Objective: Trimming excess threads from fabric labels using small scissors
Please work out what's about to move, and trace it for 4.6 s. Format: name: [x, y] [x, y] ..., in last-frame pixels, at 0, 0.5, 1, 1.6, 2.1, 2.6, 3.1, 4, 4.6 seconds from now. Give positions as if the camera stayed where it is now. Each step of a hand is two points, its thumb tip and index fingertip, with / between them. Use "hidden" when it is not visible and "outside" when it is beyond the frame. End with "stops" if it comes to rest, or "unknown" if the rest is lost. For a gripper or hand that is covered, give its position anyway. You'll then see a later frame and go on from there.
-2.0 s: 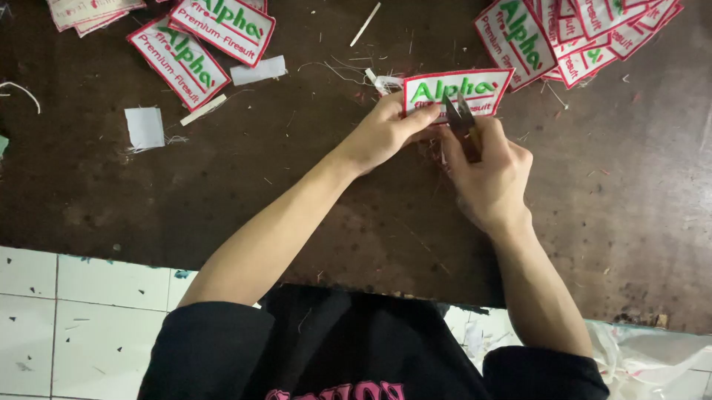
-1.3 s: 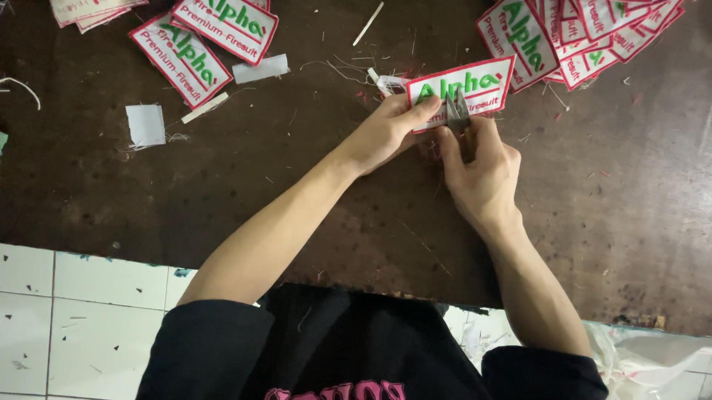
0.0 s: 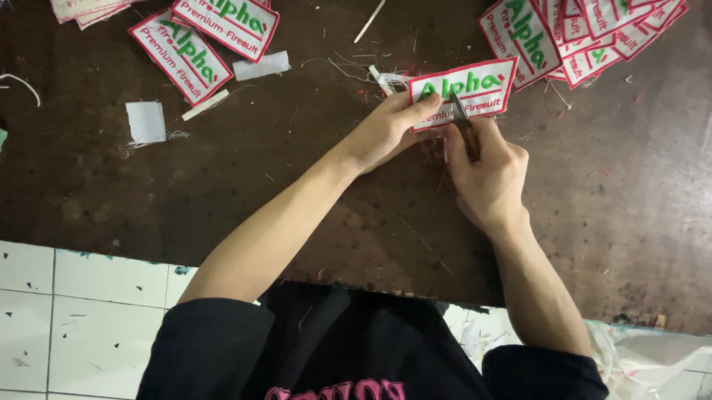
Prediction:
small thread scissors: [464, 122] [460, 124] [529, 104] [540, 109] [501, 118] [485, 117] [485, 119] [485, 121] [498, 121]
red-bordered Alpha fabric label: [461, 96] [463, 101] [468, 90] [450, 95] [437, 83] [430, 80] [429, 79] [425, 81] [423, 82]
left hand: [450, 97]/[471, 102] [444, 102]/[466, 100] [419, 38]/[474, 60] [439, 102]/[465, 95] [435, 107]/[451, 99] [434, 103]/[445, 97] [437, 105]/[444, 95] stops
right hand: [451, 131]/[464, 135] [447, 132]/[461, 138] [512, 92]/[507, 119] [505, 100]/[491, 114] [480, 119]/[499, 105] [464, 122]/[489, 109] [462, 121]/[492, 111] [467, 127]/[490, 117] [479, 127]/[490, 117]

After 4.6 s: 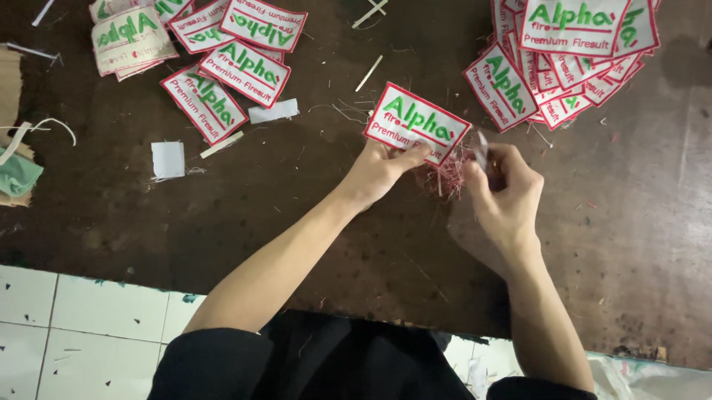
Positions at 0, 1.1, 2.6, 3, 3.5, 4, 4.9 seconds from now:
small thread scissors: [485, 158] [445, 176] [444, 176] [496, 157] [451, 164] [454, 163] [469, 159]
red-bordered Alpha fabric label: [416, 124] [399, 113] [405, 121] [418, 122] [413, 122] [419, 125] [411, 120]
left hand: [431, 149]/[435, 134] [415, 129]/[427, 115] [421, 131]/[437, 123] [428, 140]/[436, 132] [426, 136]/[437, 129] [431, 143]/[445, 133] [416, 133]/[432, 130]
right hand: [469, 164]/[478, 154] [433, 180]/[439, 197] [436, 173]/[430, 192] [479, 156]/[468, 147] [439, 165]/[436, 176] [449, 164]/[438, 184] [478, 153]/[456, 183]

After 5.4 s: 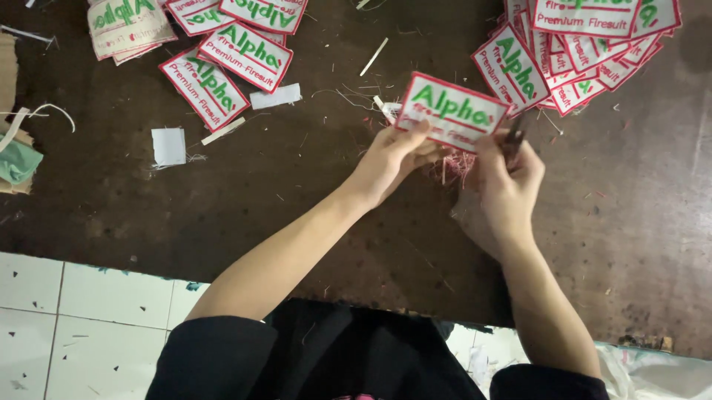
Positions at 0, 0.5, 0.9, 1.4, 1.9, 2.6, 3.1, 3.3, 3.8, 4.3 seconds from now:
small thread scissors: [513, 142] [525, 141] [460, 150] [460, 144] [464, 149] [468, 147] [473, 141] [467, 142] [526, 133] [490, 143]
red-bordered Alpha fabric label: [452, 113] [460, 121] [458, 110] [460, 109] [462, 111] [462, 114] [465, 117] [464, 117] [459, 130] [425, 117]
left hand: [432, 122]/[450, 119] [424, 121]/[435, 103] [423, 121]/[433, 98] [429, 130]/[437, 123] [437, 129]/[446, 126] [436, 130]/[444, 128] [438, 136]/[446, 137] [440, 130]/[447, 132] [448, 134]/[455, 126] [435, 128]/[442, 120]
right hand: [482, 137]/[478, 149] [502, 140]/[532, 121] [437, 157]/[463, 149] [436, 160]/[461, 149] [452, 160]/[467, 153] [454, 154]/[468, 152] [462, 151]/[467, 149] [451, 154]/[467, 149] [493, 132]/[493, 135] [469, 149]/[492, 133]

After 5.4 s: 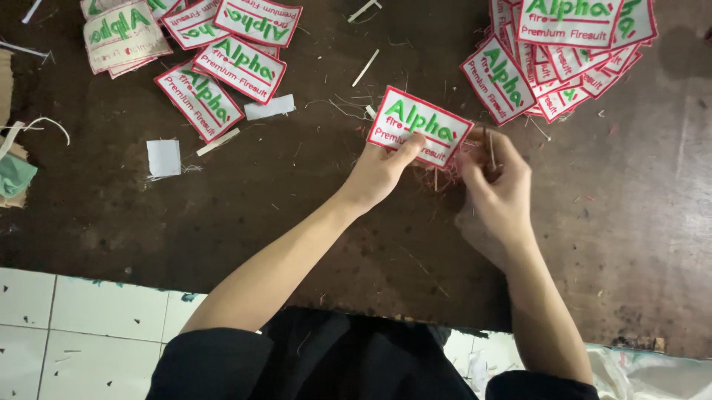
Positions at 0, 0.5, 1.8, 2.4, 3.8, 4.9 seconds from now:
small thread scissors: [492, 158] [505, 149] [488, 148] [682, 50] [486, 141] [474, 164]
red-bordered Alpha fabric label: [419, 128] [434, 125] [446, 132] [607, 57] stops
red-bordered Alpha fabric label: [258, 19] [258, 19] [258, 19] [258, 19] [430, 156] [429, 158]
left hand: [429, 144]/[432, 128] [429, 133]/[440, 138] [427, 137]/[443, 148] [428, 140]/[444, 144] [416, 147]/[421, 132] [419, 149]/[436, 150]
right hand: [457, 153]/[464, 135] [490, 144]/[493, 132] [471, 152]/[485, 150] [638, 42]/[648, 44] [457, 146]/[459, 160] [452, 171]/[476, 165]

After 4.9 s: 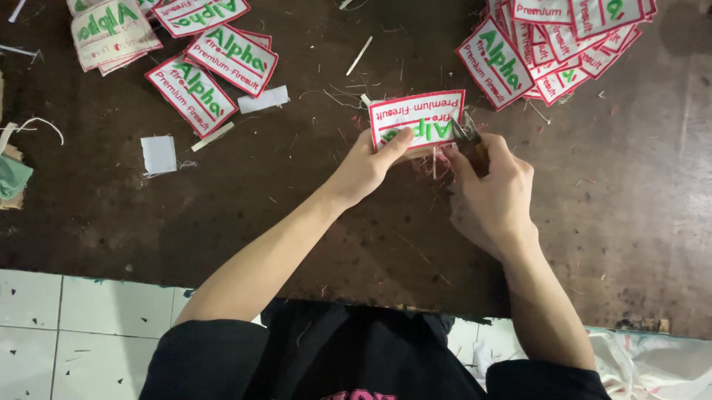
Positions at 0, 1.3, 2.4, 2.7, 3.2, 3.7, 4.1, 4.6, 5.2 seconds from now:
small thread scissors: [471, 142] [523, 136] [460, 147] [458, 146] [430, 170] [461, 149] [457, 146] [452, 144] [458, 148]
red-bordered Alpha fabric label: [417, 121] [450, 133] [405, 114] [404, 115] [396, 105] [401, 111] stops
left hand: [414, 127]/[431, 127] [423, 136]/[422, 120] [418, 127]/[419, 128] [420, 128]/[422, 128] [403, 121]/[405, 116] [417, 128]/[420, 115] [419, 135]/[425, 121] [418, 141]/[424, 122] [416, 134]/[420, 117]
right hand: [448, 151]/[473, 143] [491, 128]/[494, 125] [440, 152]/[466, 139] [445, 154]/[460, 143] [424, 180]/[434, 157] [447, 155]/[467, 143] [446, 154]/[457, 144] [454, 153]/[448, 151] [445, 159]/[465, 147]

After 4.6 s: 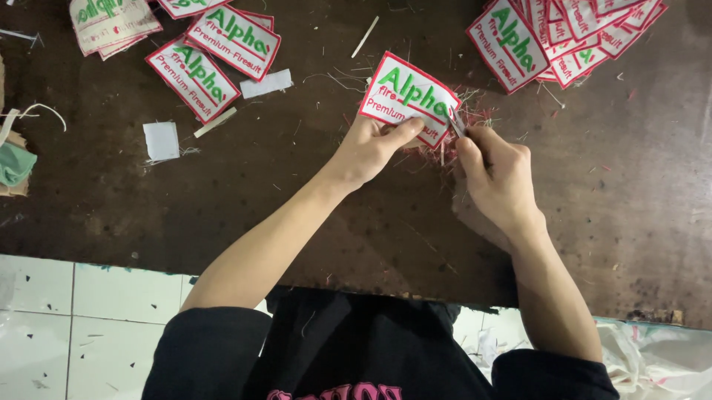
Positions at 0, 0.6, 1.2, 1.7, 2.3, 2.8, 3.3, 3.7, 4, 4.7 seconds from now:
small thread scissors: [461, 130] [466, 135] [456, 142] [491, 127] [506, 123] [475, 123] [479, 121] [477, 119] [470, 127] [463, 131]
red-bordered Alpha fabric label: [409, 100] [411, 95] [409, 94] [412, 93] [451, 114] [450, 123] [450, 122] [445, 124] [441, 118] [449, 124]
left hand: [426, 127]/[432, 107] [423, 119]/[427, 102] [416, 111]/[425, 99] [414, 115]/[421, 98] [418, 114]/[431, 98] [428, 125]/[441, 108] [426, 124]/[438, 103] [425, 126]/[439, 101] [415, 119]/[428, 96] [422, 125]/[435, 102]
right hand: [462, 139]/[456, 138] [453, 146]/[474, 133] [442, 151]/[464, 140] [477, 133]/[482, 126] [487, 127]/[509, 113] [456, 132]/[482, 132] [463, 130]/[480, 136] [471, 128]/[475, 140] [461, 137]/[472, 141] [452, 142]/[472, 138]

